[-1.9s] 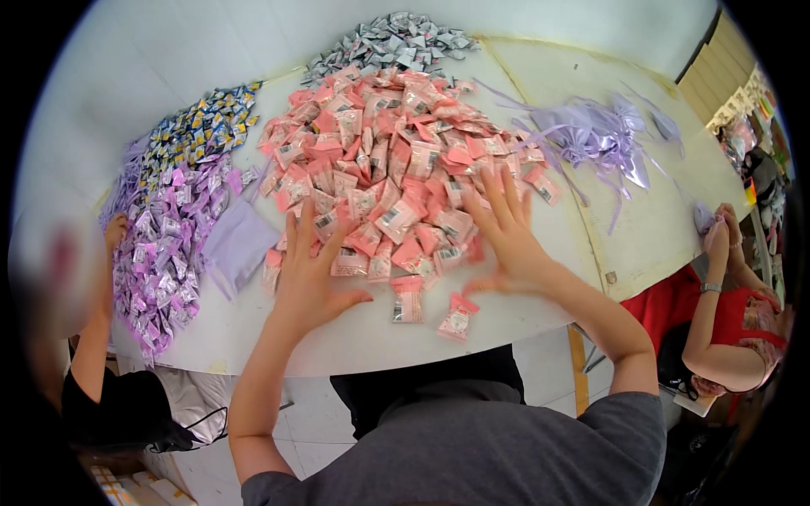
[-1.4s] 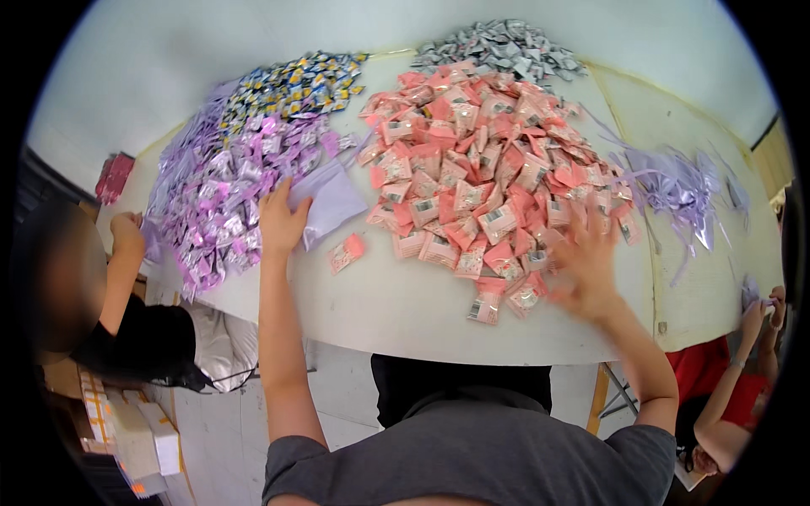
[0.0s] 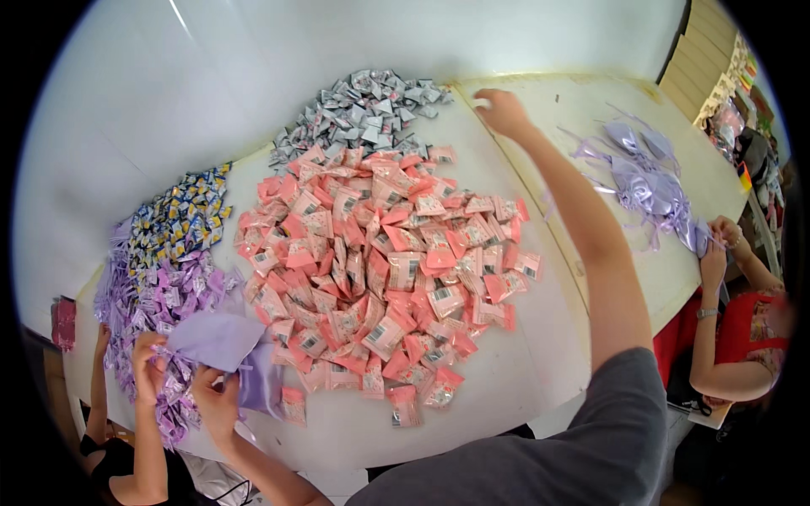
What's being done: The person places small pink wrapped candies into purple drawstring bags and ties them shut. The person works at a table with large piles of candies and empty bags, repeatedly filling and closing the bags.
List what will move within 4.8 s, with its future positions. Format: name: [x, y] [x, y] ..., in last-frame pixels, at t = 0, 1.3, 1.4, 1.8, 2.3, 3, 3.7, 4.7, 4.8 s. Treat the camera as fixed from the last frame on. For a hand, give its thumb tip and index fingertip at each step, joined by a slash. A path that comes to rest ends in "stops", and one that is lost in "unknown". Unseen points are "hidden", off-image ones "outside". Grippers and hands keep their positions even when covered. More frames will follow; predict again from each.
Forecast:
purple satin drawstring bag: [215, 339] [288, 382] [301, 396] [295, 393] [327, 452] [420, 500] [656, 192] hidden hidden
purple satin drawstring bag: hidden hidden hidden hidden hidden [243, 340] [243, 340] [229, 345] [186, 341]
handful of pink and silver wrapped candies: hidden [390, 210] [305, 359] [303, 380] [341, 452] hidden hidden hidden hidden
handful of pink and silver wrapped candies: hidden hidden hidden hidden hidden hidden hidden [488, 144] [472, 136]
left hand: [232, 376]/[231, 371] [275, 410]/[262, 385] [285, 415]/[264, 387] [278, 402]/[266, 368] [269, 433]/[293, 420] outside [228, 371]/[209, 364] [191, 363]/[192, 366] [168, 356]/[170, 361]
right hand: [481, 109]/[480, 96] [388, 218]/[370, 195] [313, 372]/[296, 349] [297, 388]/[290, 374] [365, 442]/[339, 421] [601, 390]/[571, 421] [662, 191]/[665, 189] [478, 133]/[474, 129] [470, 124]/[464, 122]

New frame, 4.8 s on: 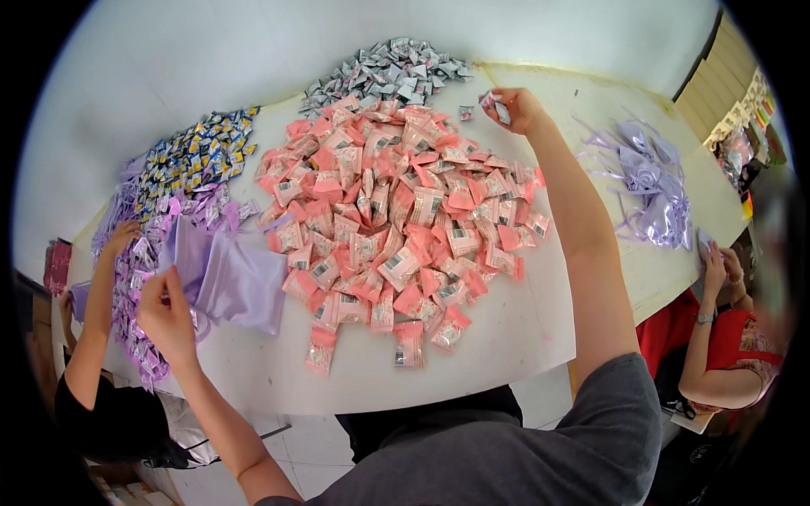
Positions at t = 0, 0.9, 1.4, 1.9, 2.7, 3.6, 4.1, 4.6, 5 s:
purple satin drawstring bag: [194, 259] [263, 291] [345, 335] [339, 349] [311, 302] [638, 157] hidden hidden hidden
purple satin drawstring bag: hidden hidden hidden hidden hidden [212, 273] [210, 290] [209, 264] [280, 293]
handful of pink and silver wrapped candies: [496, 109] [416, 90] [325, 346] [333, 355] hidden hidden hidden hidden hidden
handful of pink and silver wrapped candies: hidden hidden hidden hidden hidden hidden hidden [465, 128] [487, 104]
left hand: [171, 273]/[172, 280] [256, 335]/[253, 338] [310, 373]/[313, 373] [321, 373]/[317, 372] [217, 343]/[226, 325] [242, 302]/[225, 295] [209, 315]/[205, 304] [190, 295]/[186, 286] [273, 331]/[270, 329]
right hand: [496, 97]/[490, 96] [420, 74]/[421, 81] [334, 336]/[339, 327] [281, 336]/[302, 327] [355, 256]/[344, 248] [644, 163]/[642, 158] [471, 113]/[468, 107] [460, 127]/[465, 123] [480, 107]/[479, 97]

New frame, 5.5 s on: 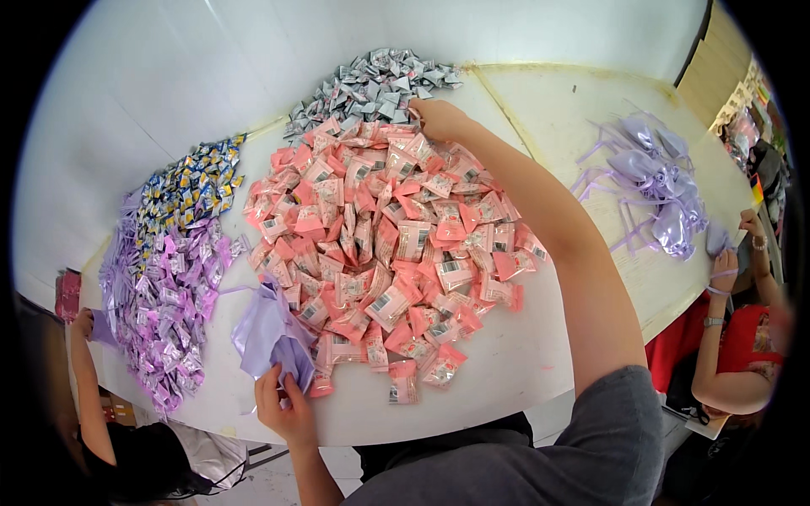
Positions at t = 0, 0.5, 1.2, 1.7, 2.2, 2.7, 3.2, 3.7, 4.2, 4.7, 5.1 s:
purple satin drawstring bag: [272, 335] [268, 339] [269, 361] [272, 330] [278, 343] [267, 349] outside [478, 458] hidden hidden hidden
handful of pink and silver wrapped candies: [416, 116] [451, 99] [316, 356] [310, 315] [287, 330] hidden hidden hidden hidden hidden hidden
handful of pink and silver wrapped candies: hidden hidden hidden hidden hidden hidden hidden hidden hidden [431, 86] [459, 80]
left hand: [284, 379]/[279, 368] [275, 374]/[269, 363] [267, 383]/[248, 356] [280, 361]/[276, 357] [243, 357]/[233, 346] [231, 357]/[233, 353] [223, 501]/[220, 488] [286, 410]/[289, 400] [217, 348]/[211, 350] stops
right hand: [422, 123]/[411, 108] [444, 107]/[442, 90] [283, 349]/[284, 334] [281, 305]/[276, 304] [316, 302]/[284, 284] [278, 301]/[271, 287] [578, 475]/[582, 471] [501, 423]/[502, 430] [547, 130]/[544, 118] [432, 96]/[432, 83] [451, 69]/[451, 73]

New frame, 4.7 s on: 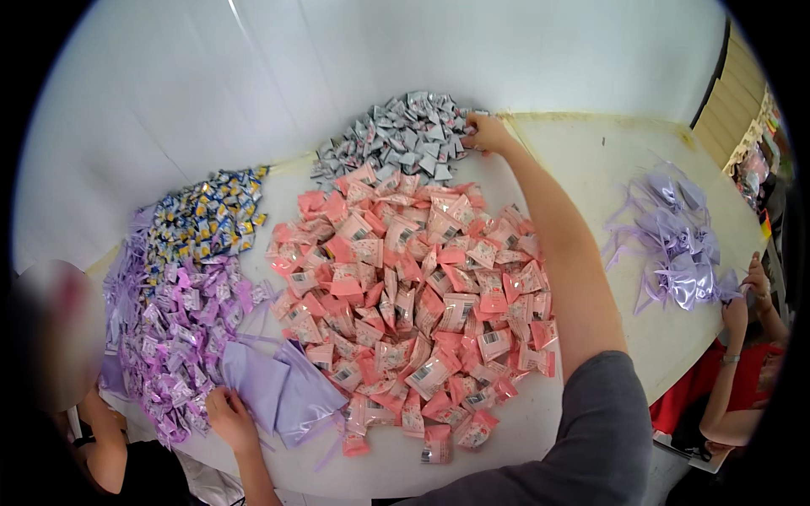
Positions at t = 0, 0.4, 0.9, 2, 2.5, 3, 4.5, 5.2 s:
purple satin drawstring bag: hidden hidden [240, 362] [374, 496] [385, 409] [373, 393] [644, 199] [639, 174]
handful of pink and silver wrapped candies: [468, 130] [501, 128] [475, 179] [417, 500] [392, 468] [372, 440] hidden hidden
left hand: [230, 392]/[226, 394] [229, 391]/[226, 392] [229, 394]/[217, 382] outside [386, 493]/[402, 501] [335, 444]/[330, 449] [217, 366]/[205, 362] [206, 377]/[199, 374]
right hand: [469, 141]/[469, 127] [494, 116]/[492, 120] [467, 184]/[484, 183] outside/[387, 487] [402, 464]/[384, 445] [413, 425]/[398, 409] [671, 181]/[670, 177] [478, 166]/[479, 152]

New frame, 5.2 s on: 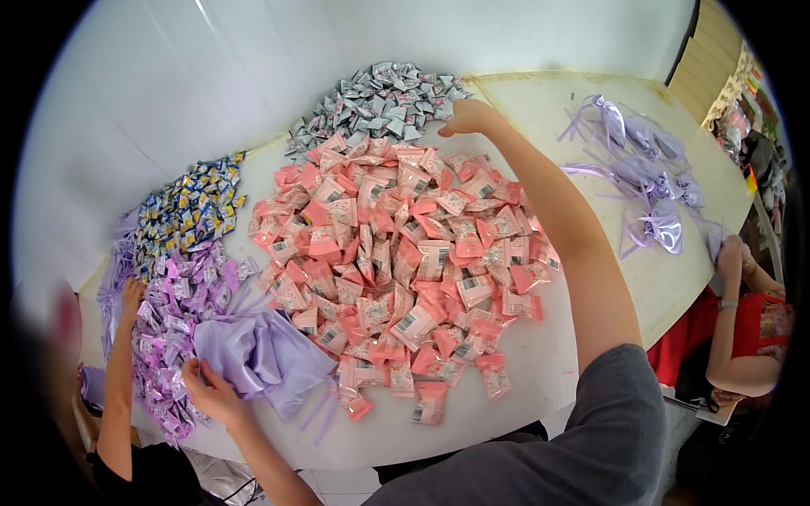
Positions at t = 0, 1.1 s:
purple satin drawstring bag: [240, 352] [215, 446]
left hand: [201, 364]/[194, 362] [182, 375]/[178, 367]
right hand: [446, 128]/[447, 116] [450, 159]/[465, 145]

